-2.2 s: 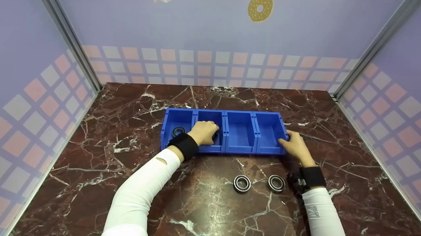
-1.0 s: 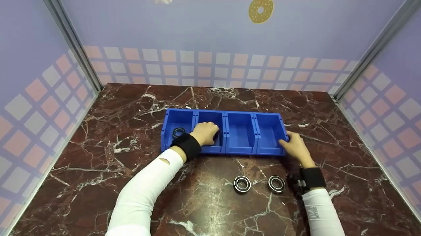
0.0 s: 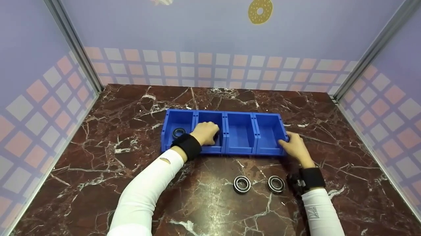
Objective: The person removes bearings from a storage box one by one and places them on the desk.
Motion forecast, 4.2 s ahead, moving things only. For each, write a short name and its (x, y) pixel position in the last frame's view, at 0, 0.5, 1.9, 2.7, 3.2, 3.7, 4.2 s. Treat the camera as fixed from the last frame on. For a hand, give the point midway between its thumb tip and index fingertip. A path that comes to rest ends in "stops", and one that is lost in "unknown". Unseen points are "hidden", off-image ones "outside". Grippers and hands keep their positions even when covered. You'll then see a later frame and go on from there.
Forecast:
black and silver ball bearing: (214, 135) (214, 134) (215, 129) stops
left hand: (211, 136) (211, 136) (213, 130) (215, 127) stops

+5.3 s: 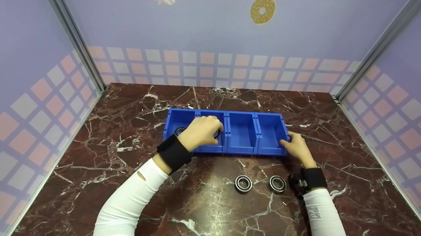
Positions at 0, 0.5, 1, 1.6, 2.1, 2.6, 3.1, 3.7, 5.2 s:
black and silver ball bearing: (215, 133) (214, 139) (213, 147) (212, 157) (212, 166) (213, 173) (213, 179) (212, 183) (213, 184)
left hand: (216, 134) (215, 139) (214, 147) (213, 157) (212, 166) (212, 174) (212, 179) (211, 183) (210, 183)

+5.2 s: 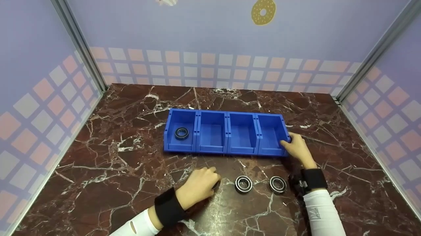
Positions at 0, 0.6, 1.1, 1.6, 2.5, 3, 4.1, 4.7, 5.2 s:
left hand: (211, 184) (212, 183) (212, 184) (210, 181) (200, 158) (195, 146) (189, 129) (188, 126) (189, 126)

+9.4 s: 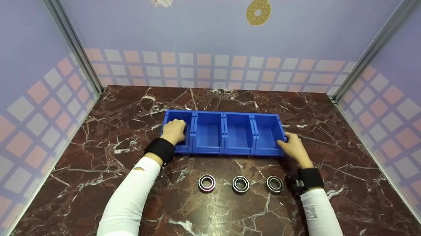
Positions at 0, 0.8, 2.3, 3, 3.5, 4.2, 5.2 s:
black and silver ball bearing: (183, 132) (183, 129) (181, 122) (181, 122) (179, 125) (178, 132) (176, 142)
left hand: (181, 131) (181, 130) (182, 121) (182, 121) (181, 124) (179, 131) (177, 142)

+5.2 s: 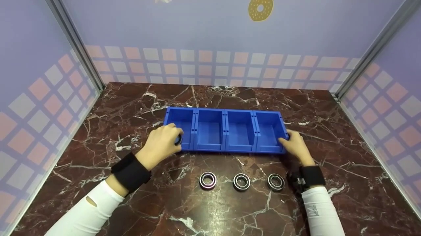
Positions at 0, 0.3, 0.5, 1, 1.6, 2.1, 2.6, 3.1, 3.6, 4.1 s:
black and silver ball bearing: (176, 139) (176, 143) (176, 146) (176, 153) (176, 162) (176, 170) (176, 174) (175, 177) stops
left hand: (177, 138) (177, 143) (176, 145) (177, 151) (177, 161) (177, 168) (176, 174) (175, 177) stops

